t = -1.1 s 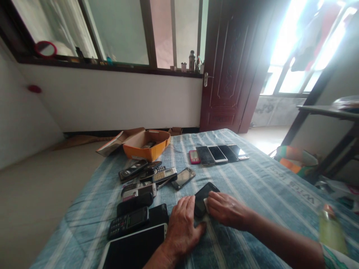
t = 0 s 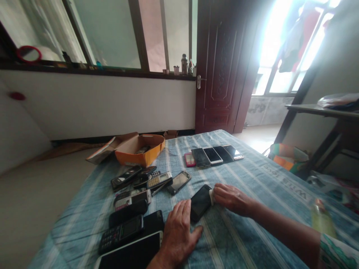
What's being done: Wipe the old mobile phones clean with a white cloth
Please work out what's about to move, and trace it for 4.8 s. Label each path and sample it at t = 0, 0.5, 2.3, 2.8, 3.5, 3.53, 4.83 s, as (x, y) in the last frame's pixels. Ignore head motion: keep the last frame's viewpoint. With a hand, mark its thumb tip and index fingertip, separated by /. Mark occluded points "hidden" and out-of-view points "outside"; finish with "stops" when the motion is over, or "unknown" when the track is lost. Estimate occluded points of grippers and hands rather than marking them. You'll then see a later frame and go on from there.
white cloth: (211, 196) (195, 212) (205, 206) (216, 197) (216, 196) (215, 196) (199, 202)
right hand: (217, 198)/(220, 204) (196, 228)/(202, 230) (209, 213)/(211, 216) (220, 196)/(221, 200) (219, 198)/(221, 202) (218, 198)/(220, 202) (203, 219)/(208, 221)

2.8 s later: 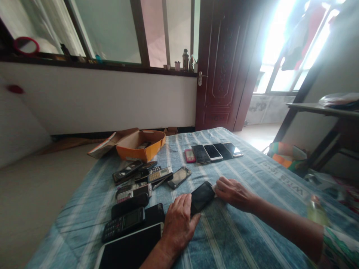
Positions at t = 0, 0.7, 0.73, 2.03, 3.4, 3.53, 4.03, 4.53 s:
white cloth: (215, 191) (215, 190) (214, 190) (198, 196) (205, 197) (201, 197) (203, 201) (205, 196)
right hand: (219, 191)/(219, 194) (218, 192)/(219, 197) (217, 193)/(219, 197) (203, 212)/(207, 214) (200, 220)/(204, 223) (195, 220)/(199, 223) (203, 213)/(208, 218) (198, 217)/(204, 221)

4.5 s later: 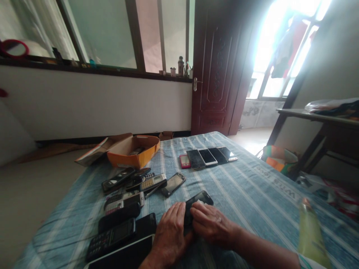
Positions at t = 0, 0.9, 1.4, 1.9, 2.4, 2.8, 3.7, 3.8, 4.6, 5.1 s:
white cloth: (200, 204) (207, 198) (198, 204) (200, 204) (202, 204) (197, 206) (200, 205) (195, 210) stops
right hand: (193, 227)/(199, 232) (208, 210)/(211, 218) (193, 225)/(199, 233) unknown

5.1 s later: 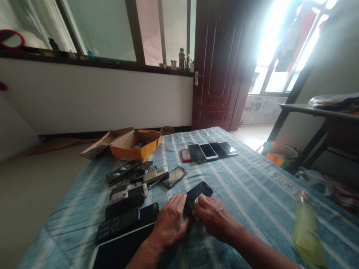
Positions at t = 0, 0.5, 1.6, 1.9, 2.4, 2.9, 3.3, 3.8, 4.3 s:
white cloth: (197, 202) (206, 194) (195, 200) (208, 195) (212, 193) (210, 194) (209, 195) (209, 187) (207, 183)
right hand: (201, 213)/(199, 217) (211, 197)/(209, 204) (196, 210)/(197, 216) (212, 193)/(211, 200) (215, 191)/(212, 196) (215, 193)/(212, 198) (215, 195)/(211, 200) (213, 190)/(206, 192) (211, 184)/(203, 183)

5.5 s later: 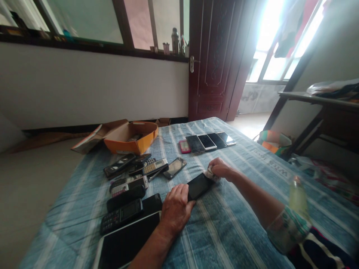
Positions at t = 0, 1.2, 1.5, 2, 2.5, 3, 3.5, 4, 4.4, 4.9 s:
white cloth: (210, 173) (186, 176) (186, 178) (182, 181) (183, 180) (185, 180) (182, 180) (181, 180) (182, 179) (180, 178)
black smartphone: (198, 186) (197, 191) (195, 192) (194, 195) (195, 193) stops
left hand: (192, 201)/(189, 188) (191, 201)/(190, 185) (191, 201)/(187, 182) (190, 200)/(182, 176) stops
right hand: (213, 173)/(208, 174) (193, 180)/(188, 182) (189, 182)/(187, 180) (184, 185)/(185, 184) (186, 185)/(187, 182) (187, 182)/(189, 182) (186, 185)/(186, 182) stops

